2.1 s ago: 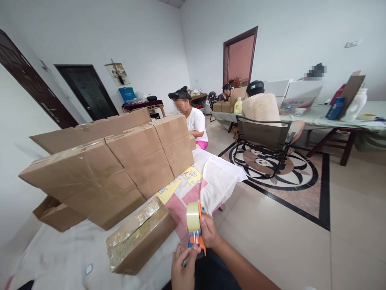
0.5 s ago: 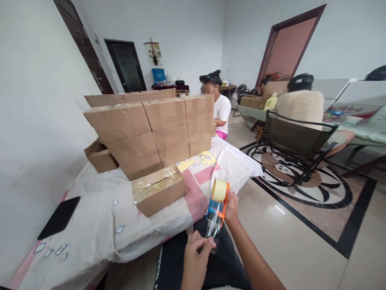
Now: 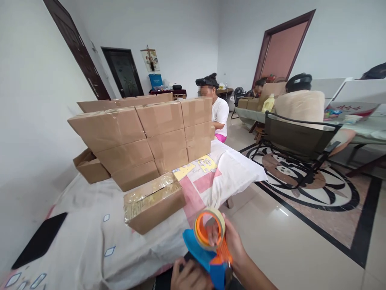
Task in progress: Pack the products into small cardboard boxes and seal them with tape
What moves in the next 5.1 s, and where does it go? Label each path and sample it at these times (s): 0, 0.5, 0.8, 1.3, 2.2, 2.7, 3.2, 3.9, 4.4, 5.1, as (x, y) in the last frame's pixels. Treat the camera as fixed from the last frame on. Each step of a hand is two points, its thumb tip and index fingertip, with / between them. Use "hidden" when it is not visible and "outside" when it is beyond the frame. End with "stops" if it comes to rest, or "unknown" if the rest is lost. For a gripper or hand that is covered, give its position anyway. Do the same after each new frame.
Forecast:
orange and blue tape dispenser: (210, 243) (221, 194) (212, 179) stops
small taped cardboard box: (154, 203) (154, 203) (154, 203) (154, 203) (154, 199) (153, 197) (155, 195) (155, 196) (155, 197) (153, 200)
strip of clear tape: hidden hidden (162, 252) (170, 223) (144, 194) (147, 197) (147, 194) (147, 196) (147, 198) hidden
right hand: (221, 211)/(215, 237) (223, 179)/(219, 185) (207, 168)/(211, 169) (168, 218)/(169, 221) (151, 180)/(157, 172) (212, 159)/(211, 159) (207, 161)/(208, 161) (209, 162)/(208, 160) (210, 161)/(208, 158) (203, 165)/(203, 167)

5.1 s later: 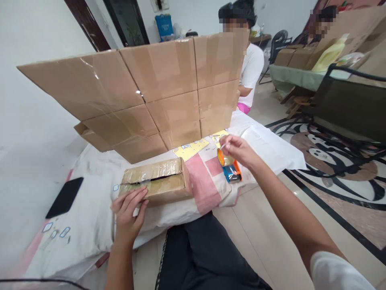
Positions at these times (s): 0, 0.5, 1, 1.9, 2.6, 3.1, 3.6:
small taped cardboard box: (156, 183) (158, 184) (154, 191) (148, 196) (146, 199) (149, 228) (258, 267)
left hand: (146, 199)/(147, 192) (144, 201)/(145, 194) (178, 206)/(152, 197) (159, 204)/(135, 207) (160, 210)/(138, 213) (145, 249)/(114, 245) (201, 289)/(198, 214)
right hand: (221, 146)/(221, 148) (188, 184)/(190, 183) (177, 198)/(176, 182) (175, 203)/(176, 210) (204, 142)/(200, 141) (180, 203)/(170, 173) (270, 230)/(245, 221)

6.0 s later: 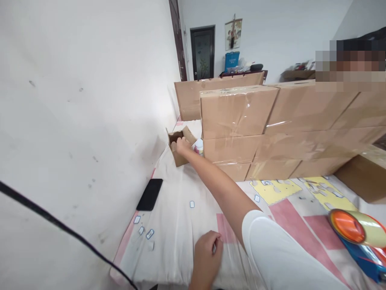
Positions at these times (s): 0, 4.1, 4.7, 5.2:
small taped cardboard box: hidden (247, 219) (247, 230) (250, 235)
pack of wet wipes: hidden hidden (285, 213) (285, 227)
right hand: (176, 144)/(177, 142) (287, 213)/(279, 209) (285, 213)/(280, 210) (281, 215)/(280, 212)

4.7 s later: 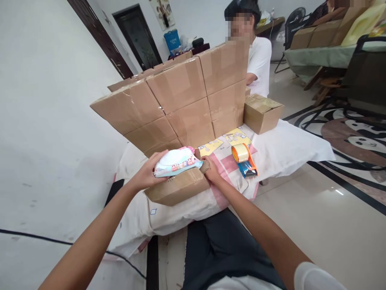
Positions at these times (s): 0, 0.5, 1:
pack of wet wipes: (177, 162) (182, 170) (183, 179)
left hand: (169, 175)/(167, 149) (172, 187)/(174, 160) (170, 186)/(184, 175)

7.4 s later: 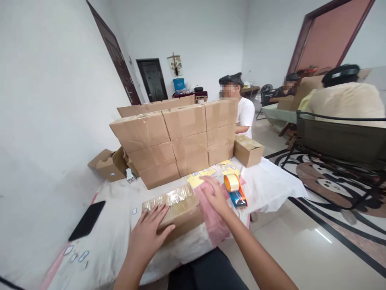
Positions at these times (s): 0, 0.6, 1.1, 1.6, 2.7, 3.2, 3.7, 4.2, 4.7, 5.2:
orange and blue tape dispenser: (235, 189) (231, 205) (234, 213) (226, 203) hidden hidden (234, 248) (231, 183) (229, 185) (229, 185)
strip of clear tape: hidden hidden hidden hidden hidden hidden hidden (167, 249) (163, 241) outside
left hand: (170, 226)/(169, 207) (197, 230)/(200, 225) (242, 236)/(244, 254) (237, 254)/(240, 265) unknown
right hand: (204, 185)/(201, 178) (227, 200)/(227, 200) (248, 203)/(242, 215) (246, 178)/(235, 192) unknown

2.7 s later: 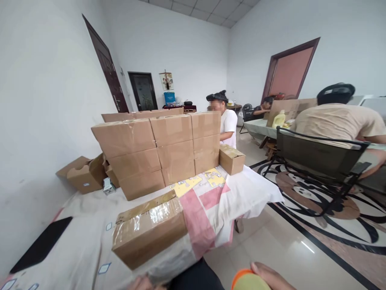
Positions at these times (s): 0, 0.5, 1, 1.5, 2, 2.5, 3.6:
orange and blue tape dispenser: hidden hidden (216, 253) (216, 188) (213, 190) stops
strip of clear tape: hidden hidden hidden (144, 258) (139, 246) outside (133, 233)

